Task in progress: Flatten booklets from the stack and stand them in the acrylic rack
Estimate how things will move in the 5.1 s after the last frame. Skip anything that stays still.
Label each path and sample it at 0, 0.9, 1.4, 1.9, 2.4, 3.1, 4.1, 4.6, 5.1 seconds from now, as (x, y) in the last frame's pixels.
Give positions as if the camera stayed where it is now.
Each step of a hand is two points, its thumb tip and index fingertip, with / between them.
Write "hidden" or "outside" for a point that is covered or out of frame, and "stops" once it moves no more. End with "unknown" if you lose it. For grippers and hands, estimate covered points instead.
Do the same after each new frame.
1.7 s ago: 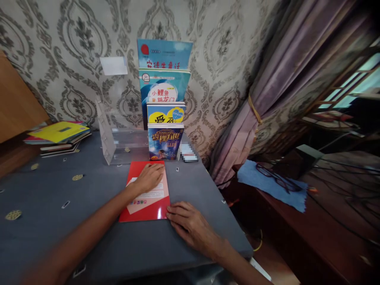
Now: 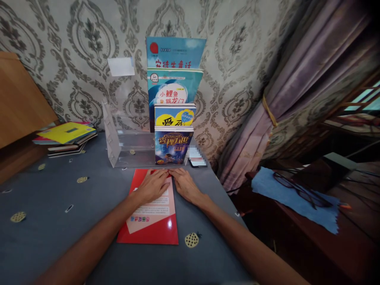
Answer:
left hand: (169, 182)/(171, 174) (141, 176)/(146, 172) (136, 178)/(142, 172) (136, 178)/(142, 172) (136, 178)/(142, 172) (136, 177)/(142, 172) (124, 198)/(133, 190) (107, 236)/(124, 225) (116, 241)/(134, 233)
right hand: (176, 178)/(166, 172) (176, 179)/(165, 173) (176, 182)/(165, 174) (179, 197)/(165, 190) (183, 229)/(166, 219) (179, 250)/(168, 242) (177, 235)/(167, 230) stops

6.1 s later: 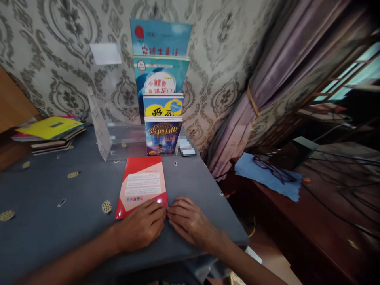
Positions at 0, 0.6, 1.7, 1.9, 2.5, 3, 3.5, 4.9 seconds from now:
red picture puzzle booklet: (142, 186) (142, 186) (142, 186) (142, 186) (142, 186) (143, 186) (142, 192) (152, 232)
left hand: (165, 222)/(168, 219) (168, 216)/(171, 220) (169, 217)/(176, 212) (168, 217)/(173, 216) (168, 217)/(172, 215) (168, 219)/(173, 211) (164, 237)/(161, 235) (133, 264)/(143, 251)
right hand: (170, 219)/(165, 220) (170, 217)/(167, 220) (172, 215)/(169, 220) (172, 215)/(170, 220) (161, 192)/(157, 190) (156, 168)/(152, 162) (163, 186)/(162, 174) unknown

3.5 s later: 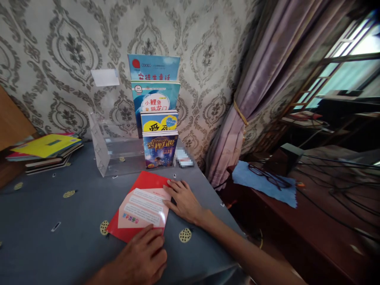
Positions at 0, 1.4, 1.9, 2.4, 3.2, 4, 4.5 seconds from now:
red picture puzzle booklet: (142, 209) (154, 254) (140, 237) (146, 224) (144, 213) stops
left hand: (167, 259)/(164, 257) outside/(146, 278) (99, 234)/(106, 215) (155, 177)/(160, 173) (139, 196)/(140, 187) (125, 193)/(133, 185) (128, 190)/(132, 187)

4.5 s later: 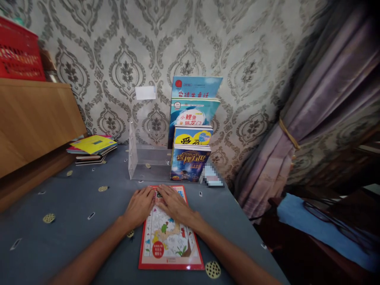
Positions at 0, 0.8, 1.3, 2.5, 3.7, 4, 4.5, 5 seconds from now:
left hand: (152, 198)/(155, 196) (154, 197)/(157, 193) (166, 196)/(171, 193) (181, 199)/(185, 193) (182, 205)/(189, 203) (181, 206)/(189, 204) (182, 213)/(191, 210) (183, 222)/(192, 220)
right hand: (156, 203)/(155, 189) (183, 195)/(177, 188) (184, 195)/(177, 187) (187, 195)/(178, 187) (187, 195)/(177, 191) stops

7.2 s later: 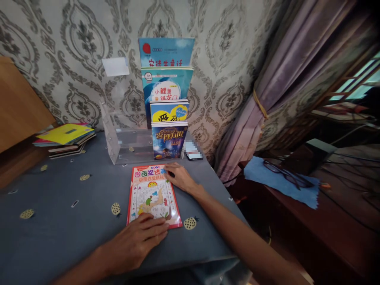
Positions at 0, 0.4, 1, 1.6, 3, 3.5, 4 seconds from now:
red picture puzzle booklet: (153, 196) (153, 196) (153, 196) (153, 196) (151, 200) (139, 194) (131, 178)
left hand: (152, 242)/(173, 235) (122, 248)/(145, 238) (114, 250)/(135, 239) (113, 251)/(133, 240) (135, 189)/(133, 179) (117, 186)/(130, 172) (111, 188)/(117, 187)
right hand: (165, 174)/(161, 170) (165, 174)/(161, 169) (157, 175)/(156, 171) (130, 185)/(126, 180) (165, 202)/(161, 189) (164, 184)/(159, 173) (153, 182)/(148, 173)

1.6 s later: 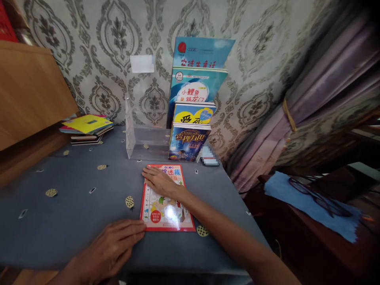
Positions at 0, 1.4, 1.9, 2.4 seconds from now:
red picture puzzle booklet: (166, 196) (165, 199) (162, 193) (151, 175)
left hand: (127, 243)/(148, 236) (151, 187)/(148, 175) (144, 182)/(153, 169) (131, 182)/(134, 181)
right hand: (144, 182)/(141, 176) (177, 204)/(174, 190) (185, 186)/(179, 174) (173, 182)/(167, 173)

